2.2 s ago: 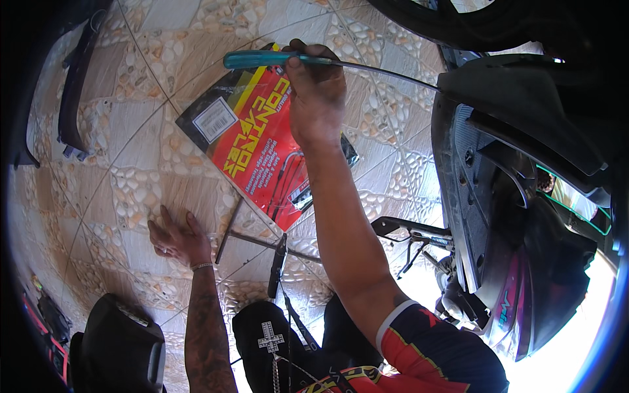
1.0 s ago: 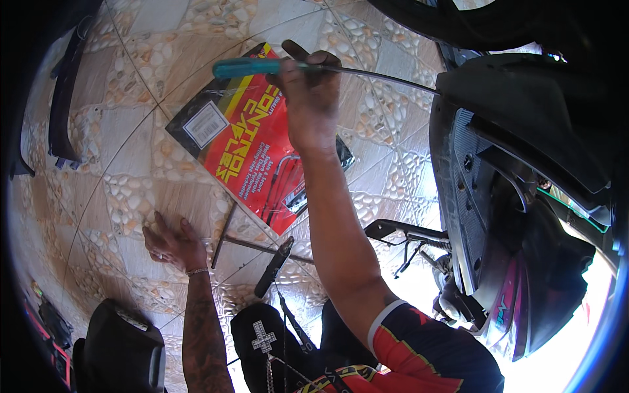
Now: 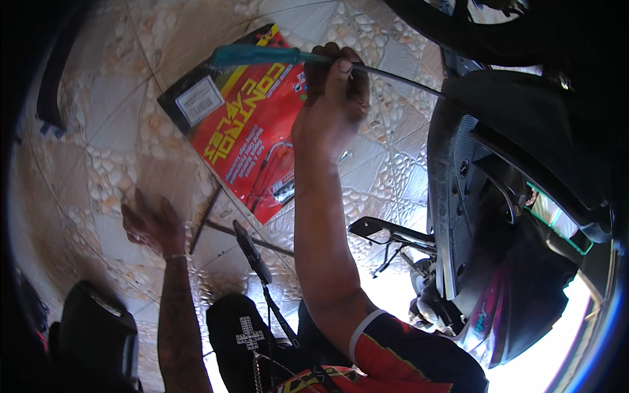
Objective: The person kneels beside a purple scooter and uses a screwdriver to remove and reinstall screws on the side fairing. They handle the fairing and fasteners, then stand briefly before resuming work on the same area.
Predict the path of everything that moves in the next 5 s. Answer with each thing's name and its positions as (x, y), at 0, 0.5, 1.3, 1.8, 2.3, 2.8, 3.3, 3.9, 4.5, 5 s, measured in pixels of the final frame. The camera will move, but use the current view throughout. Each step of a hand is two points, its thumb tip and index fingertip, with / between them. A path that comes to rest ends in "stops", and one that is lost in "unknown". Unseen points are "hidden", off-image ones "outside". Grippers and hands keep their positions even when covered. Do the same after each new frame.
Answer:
teal-handled screwdriver: (319, 59) (344, 52) (359, 62) (345, 59) (337, 63) (327, 64) (328, 70) (329, 72) (379, 79) (379, 79)
right hand: (348, 60)/(346, 52) (366, 50)/(363, 49) (392, 64)/(385, 62) (402, 70)/(391, 67) (405, 68)/(396, 53) (408, 77)/(401, 68) (407, 71)/(397, 77) (402, 68)/(381, 78) (456, 100)/(447, 79) (449, 85)/(440, 88)

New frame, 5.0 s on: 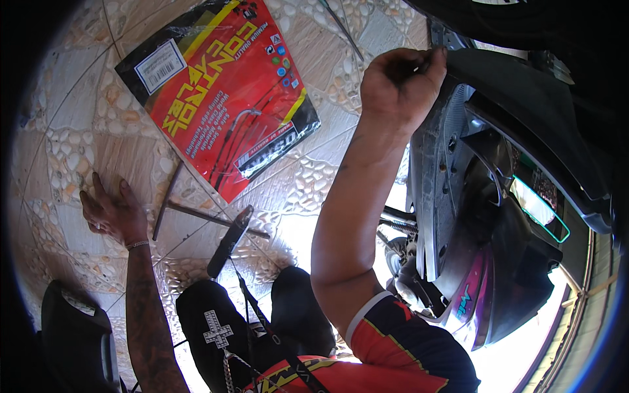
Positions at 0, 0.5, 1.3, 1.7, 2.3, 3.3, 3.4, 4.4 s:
right hand: (442, 55)/(432, 56) (443, 61)/(435, 54) (339, 212)/(354, 194) (417, 269)/(424, 261) (457, 242)/(453, 224) (424, 179)/(420, 171) (424, 178)/(420, 171) (355, 255)/(357, 248)

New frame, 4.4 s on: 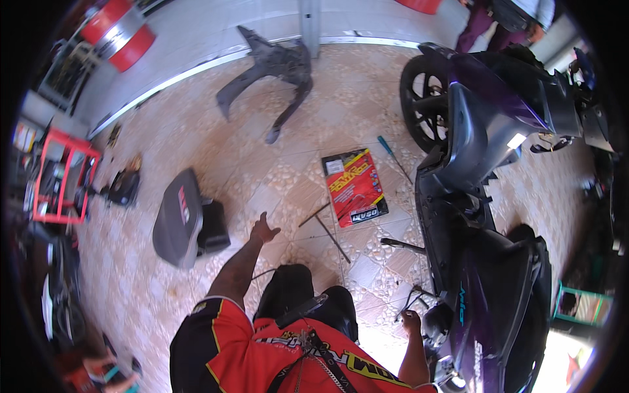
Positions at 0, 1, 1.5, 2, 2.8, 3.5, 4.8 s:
left hand: (281, 230)/(264, 211) (253, 276)/(241, 255) (168, 351)/(144, 320) outside/(141, 376) (139, 392)/(140, 383) (82, 340)/(92, 344) (45, 269)/(51, 279)
right hand: (400, 313)/(403, 313) (375, 321)/(380, 306) unknown

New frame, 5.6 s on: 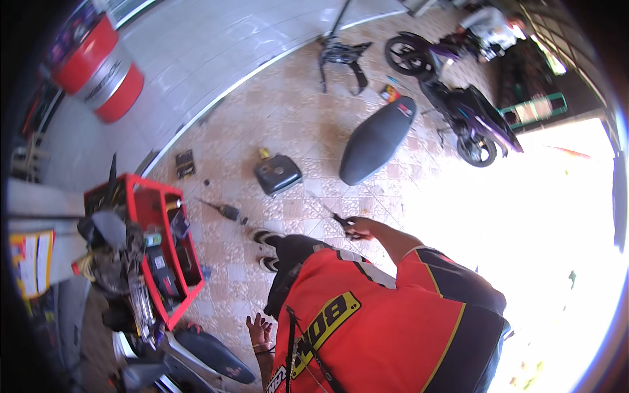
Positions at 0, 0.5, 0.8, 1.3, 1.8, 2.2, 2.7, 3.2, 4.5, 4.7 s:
black-handled screwdriver: (335, 216) (377, 199) (425, 188) (468, 160) (463, 142) (456, 117) (435, 116) (428, 116) stops
left hand: (258, 315)/(246, 313) (288, 284)/(269, 274) (347, 234)/(342, 215) (420, 163)/(405, 154) (434, 135)/(419, 130) (448, 125)/(436, 120) (432, 122)/(421, 119) (426, 114)/(420, 110) (431, 110)/(431, 110) (432, 109)/(431, 110)
right hand: (343, 230)/(342, 226) (376, 208)/(374, 212) (428, 191)/(421, 202) (470, 164)/(465, 168) (466, 144)/(461, 148) (459, 119)/(454, 121) (438, 117)/(433, 119) (429, 117)/(425, 120) stops

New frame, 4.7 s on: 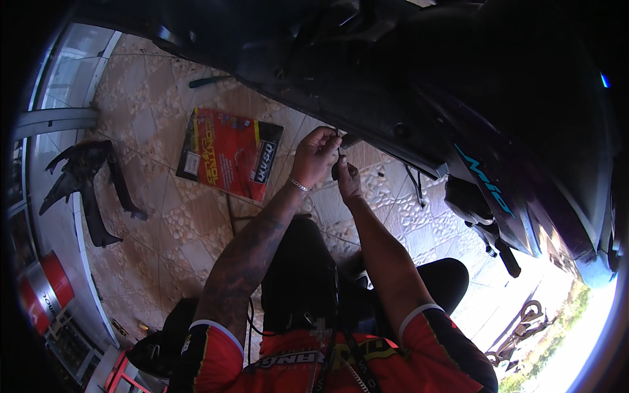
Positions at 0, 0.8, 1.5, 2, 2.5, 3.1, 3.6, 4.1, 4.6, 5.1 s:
black-handled screwdriver: (339, 150) (335, 157) (338, 159) (333, 165) (334, 173) (342, 193) (289, 156) (286, 150) (288, 143) (291, 143)
left hand: (339, 140)/(336, 139) (339, 141)/(337, 140) (342, 139)/(341, 139) (343, 134)/(341, 135) (339, 130)/(340, 136) (350, 148)/(348, 150) (294, 118)/(301, 118) (290, 110)/(295, 108) stops
right hand: (343, 157)/(337, 176) (341, 159)/(327, 176) (343, 160)/(326, 178) (342, 160)/(324, 186) (342, 154)/(320, 162) (340, 203)/(334, 200) (293, 161)/(285, 166) (281, 152)/(286, 144) (279, 147)/(288, 136) (289, 145)/(290, 140)

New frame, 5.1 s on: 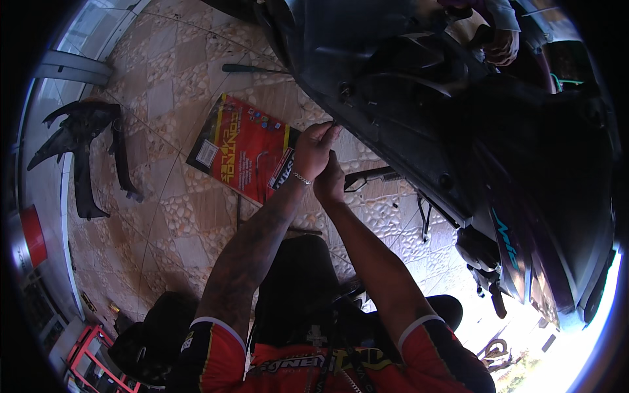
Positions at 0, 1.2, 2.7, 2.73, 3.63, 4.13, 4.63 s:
black-handled screwdriver: (324, 159) (328, 160) (340, 179) (340, 179) (336, 154) (327, 148) (327, 158)
left hand: (336, 129)/(338, 126) (341, 129)/(345, 130) (339, 128)/(339, 143) (339, 129)/(338, 143) (327, 115)/(329, 124) (322, 121)/(320, 121) (327, 134)/(328, 135)
right hand: (320, 161)/(321, 155) (324, 167)/(324, 162) (341, 158)/(329, 170) (337, 159)/(330, 164) (326, 134)/(328, 132) (316, 138)/(323, 135) (325, 164)/(326, 155)

